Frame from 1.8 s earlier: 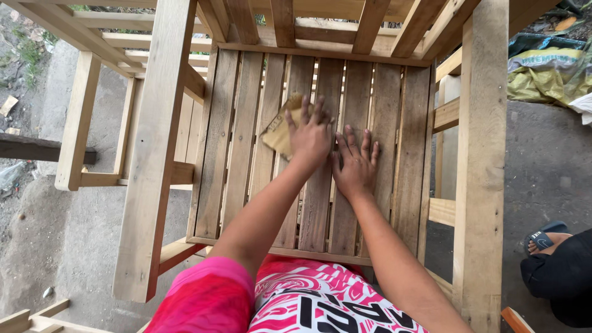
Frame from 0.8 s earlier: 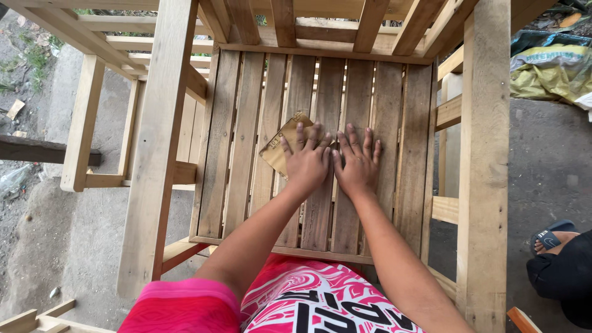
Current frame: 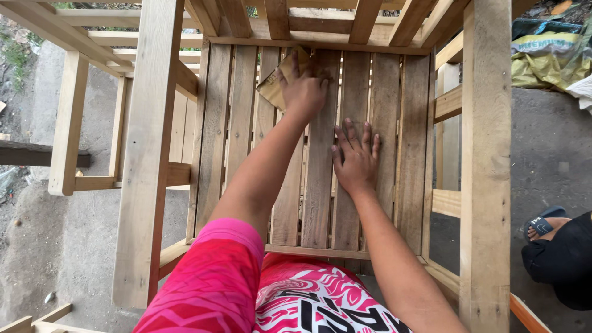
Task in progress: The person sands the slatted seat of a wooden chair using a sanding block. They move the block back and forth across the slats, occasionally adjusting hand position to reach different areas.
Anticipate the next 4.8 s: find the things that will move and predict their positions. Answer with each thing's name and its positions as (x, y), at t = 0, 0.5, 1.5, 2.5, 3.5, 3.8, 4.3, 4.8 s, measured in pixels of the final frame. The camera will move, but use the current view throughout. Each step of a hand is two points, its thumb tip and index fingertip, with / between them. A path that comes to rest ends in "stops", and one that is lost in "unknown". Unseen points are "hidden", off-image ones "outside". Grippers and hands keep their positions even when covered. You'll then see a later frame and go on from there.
tan sandpaper sheet: (286, 80) (281, 190) (274, 208) (277, 201) (280, 202) (280, 204) (287, 193) (285, 200)
left hand: (327, 82)/(326, 78) (319, 198)/(321, 184) (313, 210)/(315, 193) (315, 211)/(319, 196) (314, 219)/(319, 203) (316, 219)/(322, 204) (322, 211)/(327, 195) (325, 211)/(329, 193)
right hand: (334, 147)/(338, 127) (335, 158)/(335, 136) (331, 194)/(333, 171) (333, 191)/(333, 169) (332, 191)/(334, 169) (332, 194)/(333, 172) (334, 194)/(333, 174) (344, 202)/(334, 178)

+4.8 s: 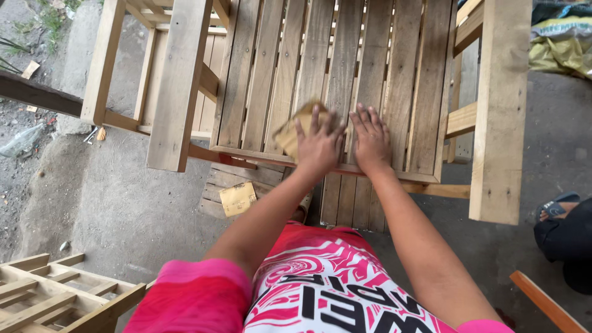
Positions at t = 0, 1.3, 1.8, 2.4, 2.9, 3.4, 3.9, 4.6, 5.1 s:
tan sandpaper sheet: (302, 130) (302, 146) (305, 152) (304, 144) (306, 128) (306, 112) (304, 106) (299, 139) (298, 151)
left hand: (340, 142)/(345, 127) (339, 142)/(339, 129) (343, 147)/(342, 132) (341, 144)/(341, 132) (343, 126)/(343, 112) (343, 111)/(344, 100) (341, 109)/(343, 98) (338, 142)/(339, 130) (336, 154)/(338, 143)

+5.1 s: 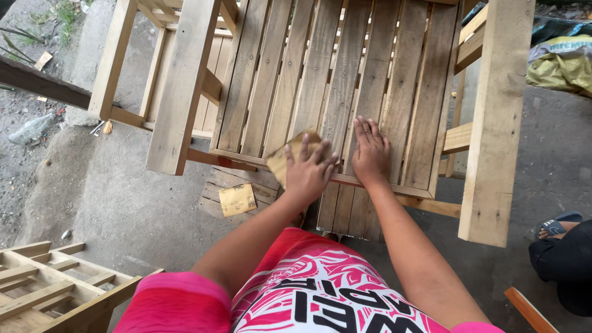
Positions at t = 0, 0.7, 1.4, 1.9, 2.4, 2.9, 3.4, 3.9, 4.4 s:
tan sandpaper sheet: (296, 159) (295, 138) (291, 139) (355, 126) (385, 105) (359, 139) (353, 150) (353, 150) (359, 111)
left hand: (333, 165)/(336, 153) (334, 146)/(337, 134) (325, 146)/(328, 134) (355, 103)/(358, 101) (315, 100)/(317, 97) (307, 115)/(310, 103) (308, 117)/(310, 105) (309, 120)/(311, 106) (313, 108)/(314, 98)
right hand: (363, 146)/(357, 119) (362, 146)/(356, 119) (361, 145)/(356, 119) (379, 119)/(382, 87) (368, 110)/(382, 87) (340, 174)/(342, 137) (344, 174)/(329, 145) (321, 168)/(324, 142) (328, 117)/(332, 95)

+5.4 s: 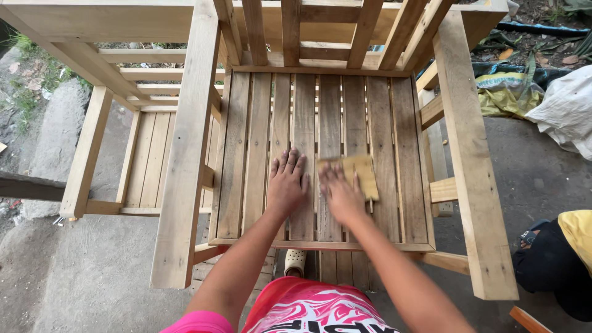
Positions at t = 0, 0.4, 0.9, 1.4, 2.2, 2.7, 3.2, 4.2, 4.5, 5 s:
tan sandpaper sheet: (348, 179) (347, 169) (346, 181) (345, 207) (344, 205) (351, 224) (353, 219) (300, 187) (293, 213) (308, 213)
left hand: (306, 175)/(301, 154) (307, 175)/(302, 155) (308, 175)/(302, 155) (308, 174)/(303, 153) (308, 187)/(302, 168) (307, 197)/(303, 178) (308, 196)/(304, 177) (303, 196)/(309, 180) (310, 242)/(321, 221) (324, 239)/(335, 228)
right hand: (319, 188)/(319, 167) (320, 176)/(319, 157) (318, 189)/(317, 170) (317, 215)/(315, 191) (320, 218)/(314, 197) (326, 239)/(318, 220) (333, 242)/(321, 227) (344, 204)/(343, 188) (348, 215)/(355, 190) (352, 212)/(356, 190)

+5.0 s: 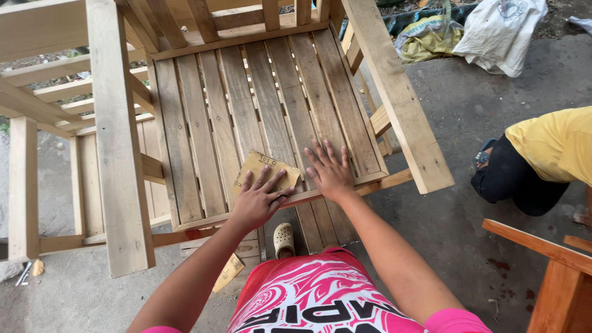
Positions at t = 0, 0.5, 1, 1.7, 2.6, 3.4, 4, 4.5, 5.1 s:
tan sandpaper sheet: (266, 179) (282, 181) (282, 185) (286, 168) (287, 166) (294, 163) (291, 155) stops
left hand: (288, 199)/(296, 187) (299, 210)/(309, 191) (305, 211)/(308, 188) (311, 178)/(311, 159) (316, 174)/(313, 152) (320, 170)/(319, 143) (320, 165)/(315, 139) (316, 149)/(312, 129) (316, 147)/(311, 130)
right hand: (308, 168)/(306, 146) (320, 160)/(317, 141) (324, 166)/(319, 145) (326, 162)/(317, 149) (325, 159)/(322, 141) (327, 156)/(321, 140) stops

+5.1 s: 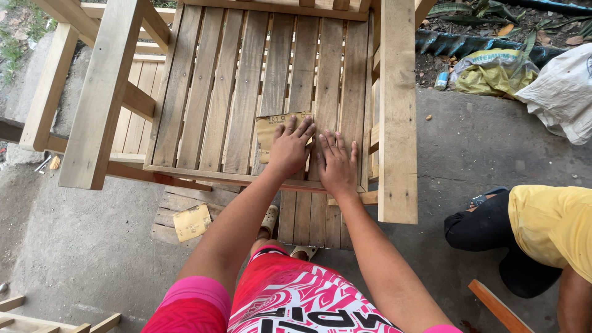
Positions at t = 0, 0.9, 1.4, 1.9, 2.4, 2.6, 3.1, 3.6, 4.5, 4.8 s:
tan sandpaper sheet: (284, 138) (291, 131) (292, 131) (294, 115) (291, 129) (288, 161) (291, 158) (288, 171) (288, 170) (290, 156)
left hand: (311, 142)/(313, 122) (319, 145)/(313, 121) (314, 149)/(308, 135) (324, 126)/(316, 99) (321, 141)/(314, 114) (310, 176)/(308, 151) (316, 171)/(312, 144) (307, 181)/(309, 163) (309, 181)/(311, 161) (310, 167)/(312, 144)

